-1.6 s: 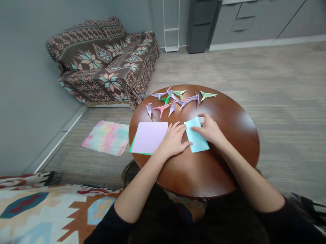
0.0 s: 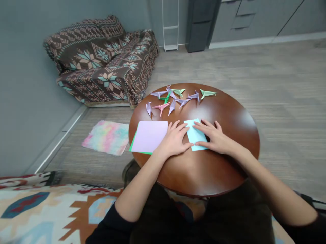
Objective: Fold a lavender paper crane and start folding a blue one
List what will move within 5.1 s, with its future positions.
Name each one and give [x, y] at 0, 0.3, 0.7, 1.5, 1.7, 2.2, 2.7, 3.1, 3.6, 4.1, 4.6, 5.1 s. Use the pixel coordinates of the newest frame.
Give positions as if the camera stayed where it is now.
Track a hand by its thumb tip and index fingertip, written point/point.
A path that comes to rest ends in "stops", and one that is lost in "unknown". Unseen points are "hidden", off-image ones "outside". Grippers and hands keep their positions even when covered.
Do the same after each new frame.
left hand: [193, 145]/[190, 128] [194, 148]/[191, 128] [194, 148]/[191, 128] [196, 145]/[191, 129] [199, 143]/[192, 128] [198, 144]/[198, 128] stops
right hand: [196, 142]/[192, 127] [194, 142]/[188, 129] [194, 138]/[190, 126] [201, 135]/[197, 124] [201, 135]/[197, 123] [206, 141]/[200, 129] [209, 143]/[200, 135] [204, 127]/[196, 121] [203, 125]/[197, 121] [204, 132]/[201, 132] [214, 155]/[210, 153] [205, 139]/[201, 137]

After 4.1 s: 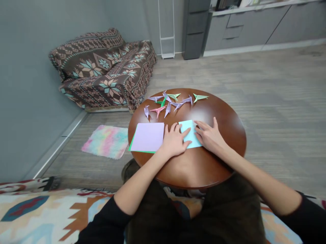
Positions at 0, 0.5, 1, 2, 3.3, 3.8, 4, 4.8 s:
light blue paper sheet: [191, 134] [191, 134] [191, 135] [191, 134] [185, 138] [186, 134] [188, 132] [184, 140]
left hand: [191, 141]/[190, 128] [191, 142]/[190, 128] [190, 142]/[190, 128] [190, 141]/[188, 129] [186, 130]/[187, 130] [181, 125]/[179, 123] [189, 133]/[184, 129] [187, 132]/[197, 136]
right hand: [196, 132]/[194, 132] [204, 151]/[201, 150] [197, 137]/[194, 136] [201, 121]/[199, 122] [192, 130]/[195, 133] [191, 129]/[195, 136] [193, 128]/[195, 135] [193, 127]/[194, 133]

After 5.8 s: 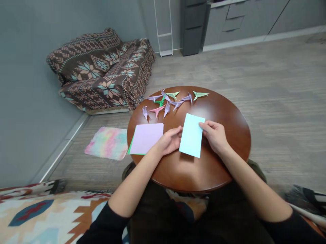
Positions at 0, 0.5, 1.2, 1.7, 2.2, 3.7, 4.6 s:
light blue paper sheet: [192, 136] [190, 135] [189, 136] [188, 132] [189, 131] [187, 130] [189, 127]
left hand: [182, 126]/[189, 131] [183, 129]/[198, 132] [184, 131]/[197, 131] [191, 138]/[186, 133] [193, 141]/[185, 134] [186, 130]/[183, 126] [182, 125]/[183, 124]
right hand: [198, 123]/[203, 132] [197, 124]/[202, 132] [196, 124]/[199, 132] [190, 133]/[194, 116] [188, 134]/[191, 120] [191, 130]/[193, 126] [194, 130]/[194, 130]

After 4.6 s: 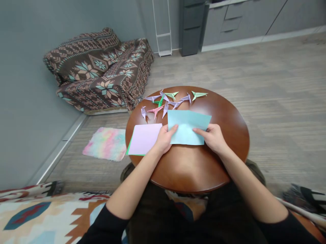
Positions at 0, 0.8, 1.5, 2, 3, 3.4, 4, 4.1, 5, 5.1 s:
light blue paper sheet: [187, 127] [186, 125] [186, 133] [183, 136] [186, 141] [186, 140] [188, 139] stops
left hand: [181, 126]/[182, 125] [176, 122]/[178, 123] [181, 125]/[183, 128] [185, 128]/[186, 127] [188, 130]/[190, 125] [180, 123]/[183, 120] [179, 124]/[178, 120] stops
right hand: [193, 130]/[193, 130] [200, 134]/[188, 127] [185, 135]/[182, 133] [183, 131]/[180, 133] [183, 131]/[184, 137] [183, 130]/[182, 132] [186, 129]/[185, 132] stops

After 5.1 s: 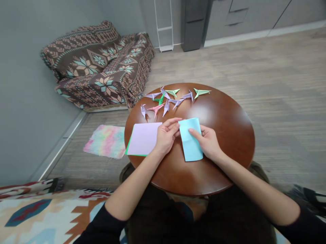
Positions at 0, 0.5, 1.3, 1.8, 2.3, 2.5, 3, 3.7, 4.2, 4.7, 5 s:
left hand: [182, 124]/[180, 120] [182, 125]/[181, 122] [180, 125]/[177, 123] [184, 137]/[186, 137] [187, 149]/[187, 136] [186, 150]/[187, 136] [186, 150]/[187, 137] [187, 155]/[187, 136] [186, 156]/[187, 136] [186, 156]/[187, 137] [186, 151]/[186, 138]
right hand: [188, 130]/[187, 131] [188, 130]/[187, 132] [185, 135]/[191, 124] [188, 135]/[193, 122] [191, 146]/[195, 129] [192, 148]/[195, 131] [193, 151]/[196, 133] [193, 152]/[195, 135] [188, 145]/[187, 130] [187, 134]/[183, 130] [181, 123]/[179, 124]

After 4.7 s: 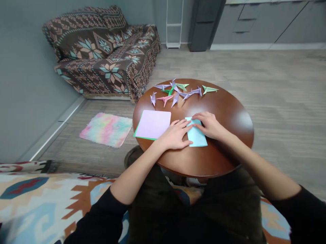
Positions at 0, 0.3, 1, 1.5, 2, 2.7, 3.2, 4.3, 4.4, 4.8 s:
left hand: [192, 143]/[194, 126] [192, 138]/[193, 127] [192, 136]/[193, 125] [191, 137]/[193, 127] [192, 137]/[193, 125] [192, 138]/[191, 125] [192, 137]/[192, 125] [192, 138]/[193, 126] [192, 138]/[193, 127] [192, 142]/[193, 126]
right hand: [194, 124]/[190, 120] [189, 113]/[186, 115] [187, 115]/[186, 116] [190, 115]/[196, 115] [194, 126]/[198, 118] [194, 128]/[199, 119] [194, 128]/[199, 120] [197, 131]/[203, 129] stops

